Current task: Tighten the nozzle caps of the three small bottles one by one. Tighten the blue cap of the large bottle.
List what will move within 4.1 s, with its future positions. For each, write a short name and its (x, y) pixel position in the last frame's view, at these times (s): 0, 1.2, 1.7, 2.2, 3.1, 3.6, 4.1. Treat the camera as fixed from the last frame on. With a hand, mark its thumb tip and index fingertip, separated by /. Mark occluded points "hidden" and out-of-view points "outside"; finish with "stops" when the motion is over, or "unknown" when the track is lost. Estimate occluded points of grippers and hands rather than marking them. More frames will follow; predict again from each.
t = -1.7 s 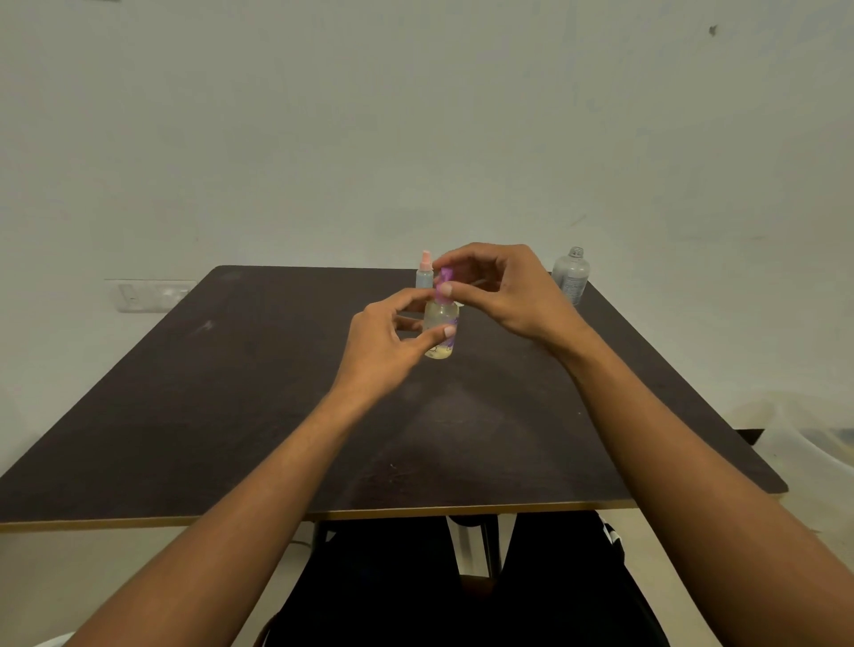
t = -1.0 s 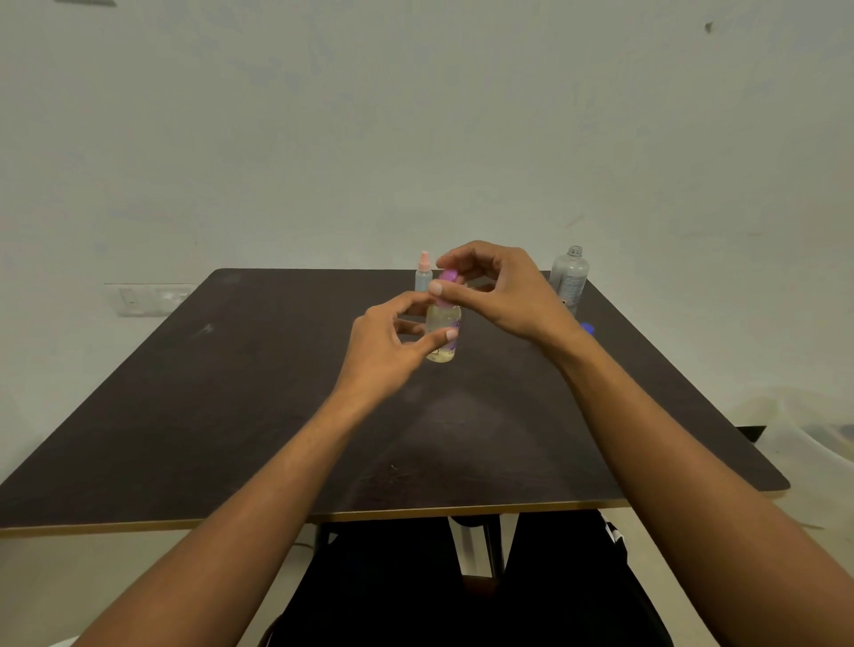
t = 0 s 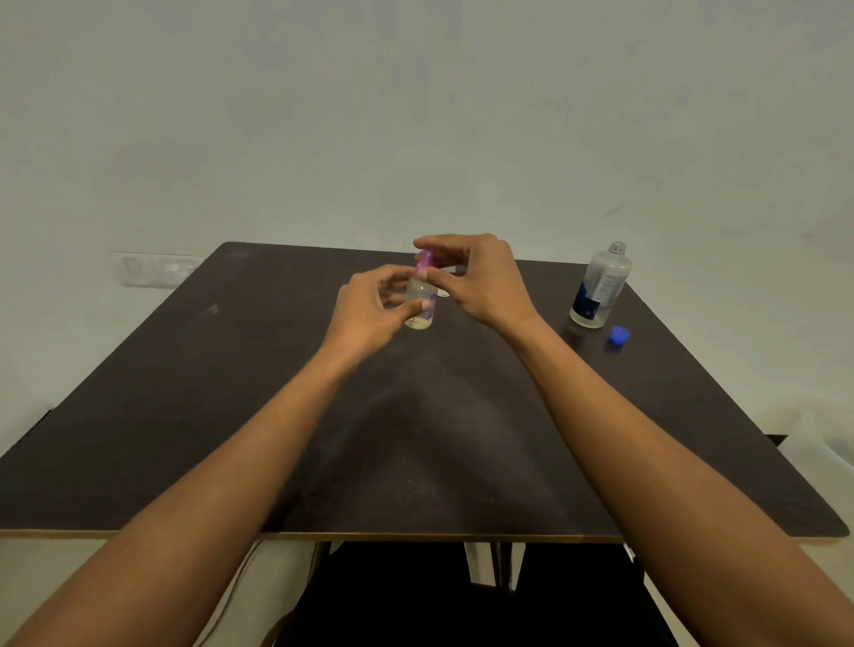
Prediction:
small spray bottle with purple nozzle: (422, 295) (403, 271) stops
left hand: (433, 306)/(420, 275) (407, 278)/(400, 259) (409, 269)/(391, 245) (479, 270)/(455, 222) (556, 290)/(539, 239) (606, 288)/(587, 250) (624, 300)/(592, 270)
right hand: (422, 273)/(419, 245) (412, 246)/(402, 236) (422, 242)/(421, 216) (519, 254)/(531, 213) (601, 293)/(622, 245) (651, 291)/(666, 261) (613, 334)/(625, 312)

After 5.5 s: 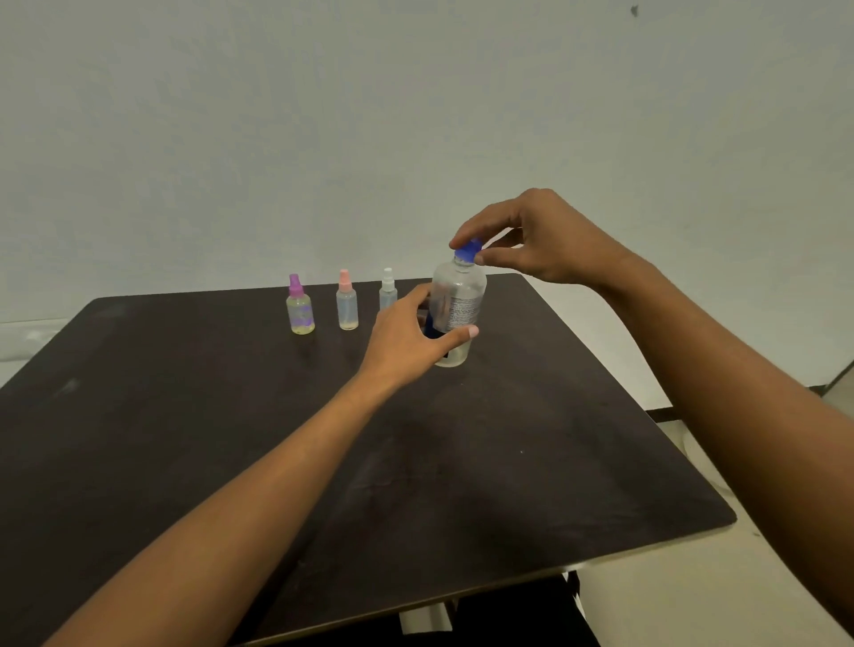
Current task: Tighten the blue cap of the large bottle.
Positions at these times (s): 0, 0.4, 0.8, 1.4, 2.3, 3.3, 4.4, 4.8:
large clear bottle with dark blue label: (455, 311) (451, 313) (450, 314) (447, 314) (450, 317) (439, 309) (458, 286) (456, 285)
blue bottle cap: (468, 249) (461, 252) (456, 247) (456, 259) (462, 258) (446, 249) (462, 242) (459, 244)
left hand: (475, 326)/(441, 284) (470, 328)/(434, 288) (468, 332)/(432, 292) (467, 330)/(431, 291) (471, 335)/(434, 294) (461, 325)/(424, 287) (475, 302)/(451, 276) (472, 298)/(448, 278)
right hand: (480, 254)/(456, 243) (460, 260)/(444, 250) (437, 263)/(439, 241) (431, 254)/(447, 241) (462, 266)/(449, 256) (428, 234)/(446, 238) (454, 282)/(468, 248) (452, 281)/(464, 251)

